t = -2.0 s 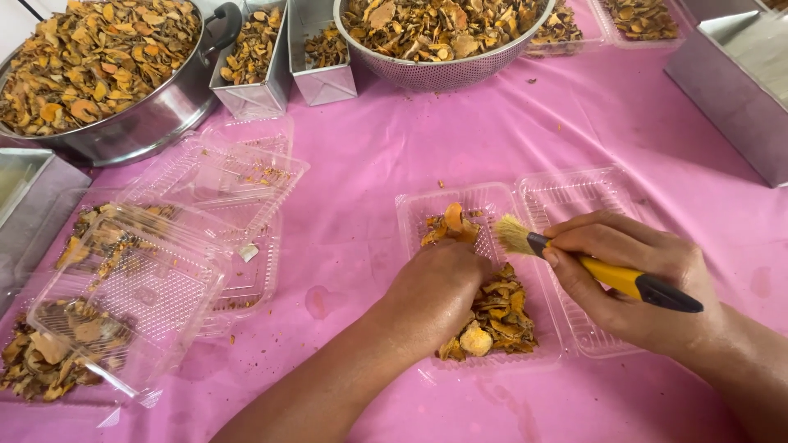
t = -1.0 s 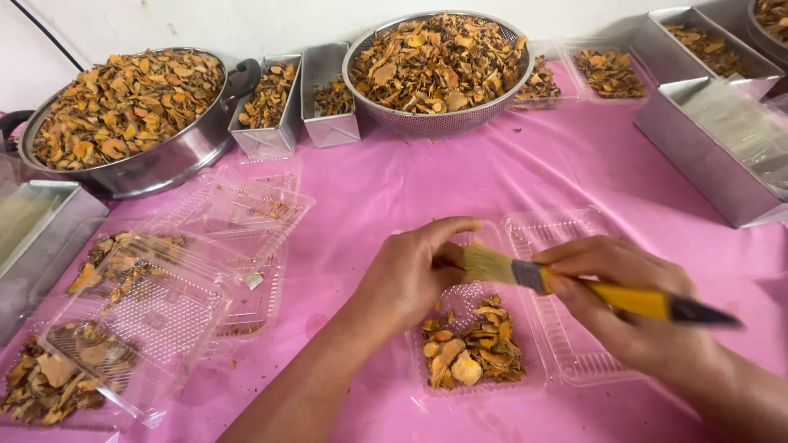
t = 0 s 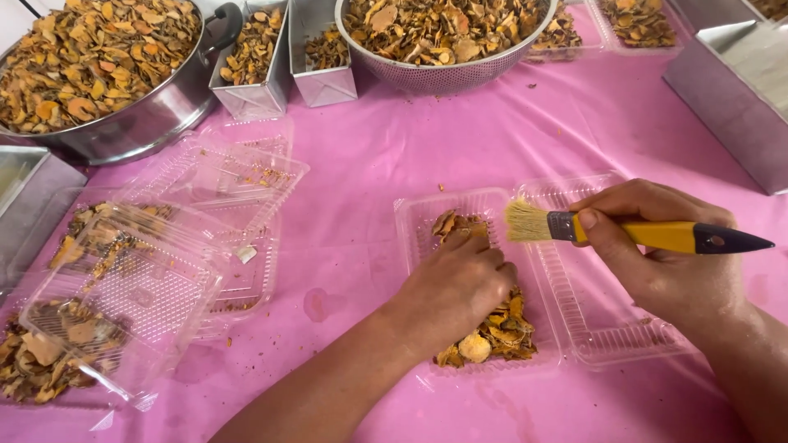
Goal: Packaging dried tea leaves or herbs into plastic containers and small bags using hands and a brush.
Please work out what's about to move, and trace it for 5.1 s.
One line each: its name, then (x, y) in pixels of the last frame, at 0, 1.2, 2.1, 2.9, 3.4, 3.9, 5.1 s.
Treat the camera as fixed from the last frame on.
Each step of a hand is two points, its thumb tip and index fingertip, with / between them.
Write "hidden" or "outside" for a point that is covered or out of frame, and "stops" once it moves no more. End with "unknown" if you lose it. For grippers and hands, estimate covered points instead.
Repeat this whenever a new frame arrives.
yellow and black paintbrush: (634, 233) (618, 261) (668, 265) (606, 261) (577, 262) (578, 264) (588, 260)
round pale dried herb slice: (474, 347) (474, 347) (474, 347) (474, 347) (474, 347) (474, 347) (486, 333)
left hand: (492, 286)/(492, 287) (472, 295)/(481, 300) (476, 269)/(499, 260) (429, 218)/(448, 215) (416, 234)/(425, 233) (441, 259)/(437, 266) (451, 332)/(469, 340)
right hand: (586, 215)/(583, 213) (562, 242)/(558, 237) (604, 239)/(597, 231) (562, 247)/(561, 246) (543, 246)/(542, 245) stops

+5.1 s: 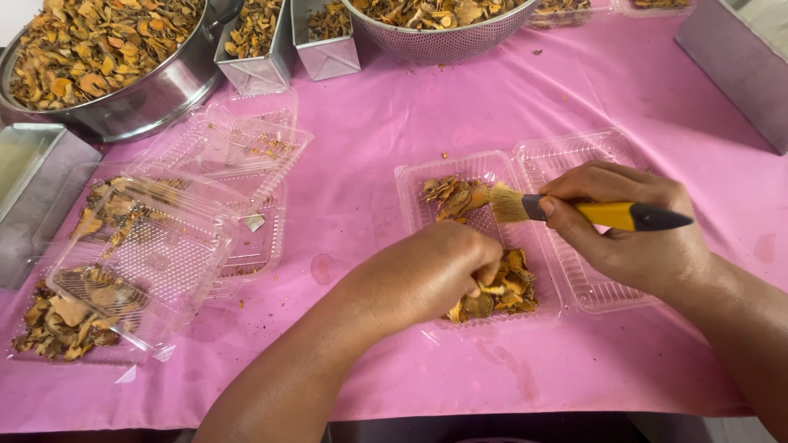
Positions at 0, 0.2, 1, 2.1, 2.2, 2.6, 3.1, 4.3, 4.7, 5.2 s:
yellow and black paintbrush: (589, 212) (649, 210) (658, 178) (616, 200) (620, 197) (629, 195) (621, 200) (654, 205) (627, 195) (615, 200)
round pale dried herb slice: (489, 289) (474, 250) (481, 190) hidden hidden hidden hidden hidden hidden hidden
left hand: (454, 288)/(471, 294) (462, 251)/(475, 256) (461, 190)/(477, 190) (449, 179)/(466, 179) (449, 190)/(461, 192) (464, 215)/(479, 208) (464, 286)/(481, 291) (479, 193)/(477, 164) (438, 167)/(448, 134) (423, 191)/(441, 172)
right hand: (545, 201)/(544, 203) (606, 200)/(595, 196) (614, 164)/(607, 162) (571, 185)/(570, 185) (572, 185)/(571, 182) (576, 181)/(576, 176) (573, 183)/(570, 184) (603, 187)/(593, 184) (577, 183)/(573, 178) (566, 188)/(562, 188)

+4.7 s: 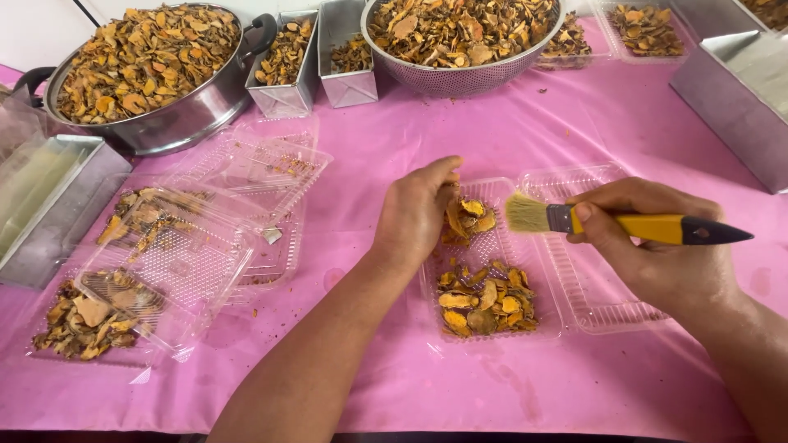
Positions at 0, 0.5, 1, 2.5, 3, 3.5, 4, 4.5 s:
yellow and black paintbrush: (625, 225) (614, 229) (624, 226) (639, 279) (646, 214) (628, 221) (628, 224) (626, 269)
left hand: (449, 192)/(460, 163) (433, 215)/(451, 198) (485, 283)/(528, 276) (493, 224)/(489, 214) (487, 216)/(487, 203) (475, 227)/(473, 223) (508, 313)/(499, 311) (477, 248)/(491, 250)
right hand: (580, 212)/(576, 208) (570, 217)/(566, 216) (577, 210)/(575, 208) (585, 257)/(572, 255) (598, 201)/(587, 206) (580, 206)/(580, 205) (580, 206)/(579, 205) (586, 251)/(576, 248)

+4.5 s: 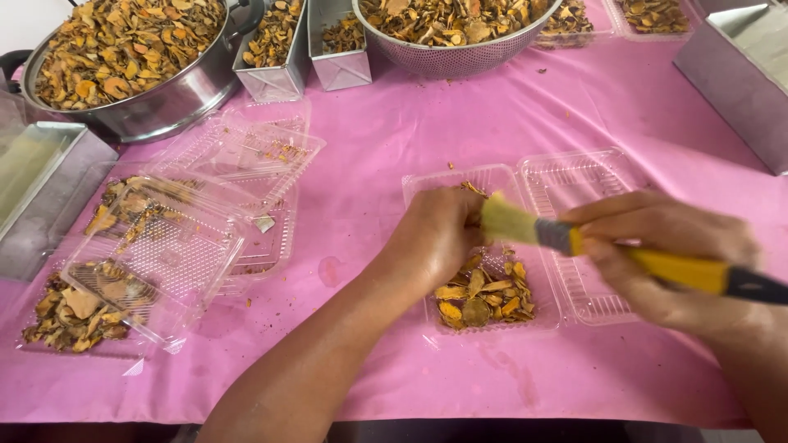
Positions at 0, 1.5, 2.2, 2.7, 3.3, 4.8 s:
yellow and black paintbrush: (634, 257) (643, 213) (637, 221) (612, 262) (602, 261) (627, 225)
left hand: (477, 235)/(492, 238) (434, 216)/(441, 208) (457, 295)/(474, 294) (491, 214)/(493, 200) (486, 216)/(488, 178) (439, 297)/(454, 307)
right hand: (592, 239)/(582, 235) (592, 189)/(590, 185) (588, 194)/(585, 194) (570, 248)/(559, 245) (558, 251)/(546, 247) (580, 201)/(576, 200)

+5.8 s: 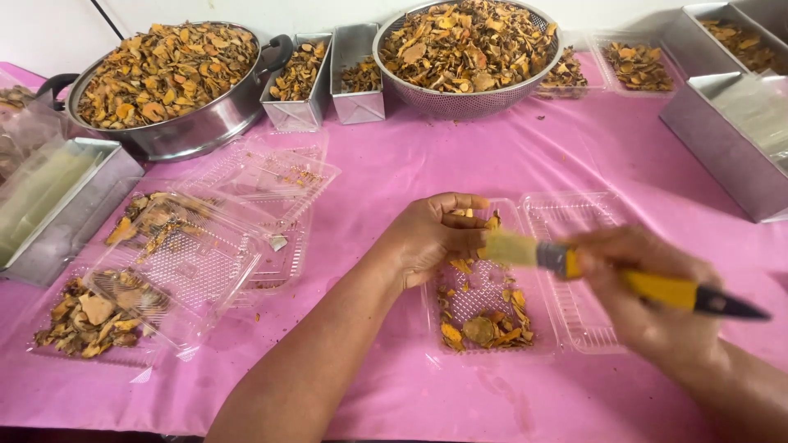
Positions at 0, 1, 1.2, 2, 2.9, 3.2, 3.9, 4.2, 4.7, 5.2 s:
yellow and black paintbrush: (622, 278) (634, 258) (615, 257) (627, 218) (602, 252) (637, 284) (613, 307) (612, 317) (594, 276) (593, 259)
round olive-brown dried herb slice: (478, 330) (478, 330) (478, 330) (478, 330) (473, 299) (472, 290) (453, 273) (458, 268) (464, 249) hidden
left hand: (488, 239)/(487, 210) (490, 240)/(482, 196) (489, 232)/(479, 189) (508, 217)/(512, 194) (447, 332)/(466, 337) (473, 300)/(477, 296) (462, 272)/(462, 262) (460, 268)/(461, 257) (457, 250)/(466, 239) (422, 243)/(425, 247)
right hand: (583, 263)/(573, 259) (587, 240)/(581, 237) (579, 241)/(567, 240) (591, 195)/(593, 203) (565, 234)/(565, 240) (586, 267)/(571, 264) (564, 300)/(554, 293) (560, 307)/(555, 301) (555, 266)/(549, 261) (557, 248)/(557, 244)

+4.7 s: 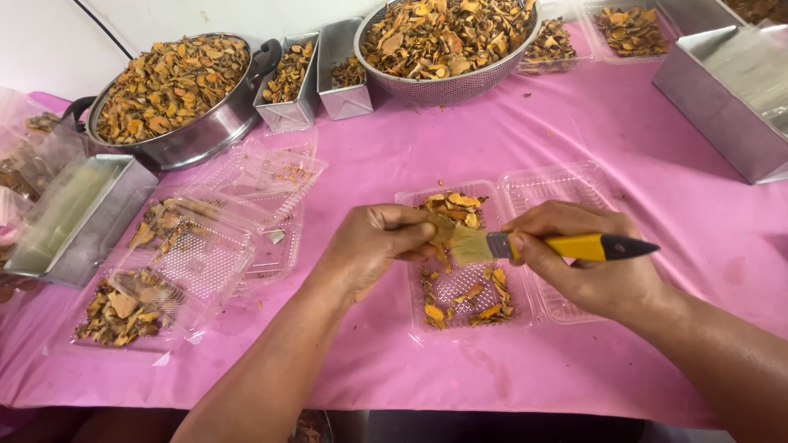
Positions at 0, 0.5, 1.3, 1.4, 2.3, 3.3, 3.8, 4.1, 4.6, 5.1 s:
yellow and black paintbrush: (553, 246) (554, 230) (545, 223) (543, 224) (539, 226) (539, 230) (551, 270) (548, 262) (587, 202) (592, 191)
left hand: (433, 230)/(442, 220) (410, 227)/(412, 231) (459, 284)/(459, 282) (457, 275)/(466, 266) (477, 307)/(496, 319) (423, 294)/(448, 306) (451, 270)/(456, 255) (451, 270)/(455, 257) (441, 246)/(446, 235) (420, 220)/(429, 218)
right hand: (516, 239)/(511, 235) (520, 222)/(521, 218) (515, 214)/(517, 221) (515, 214)/(517, 221) (512, 214)/(514, 222) (512, 218)/(514, 224) (513, 264)/(504, 270) (516, 255)/(510, 267) (550, 200)/(544, 203) (557, 177)/(551, 182)

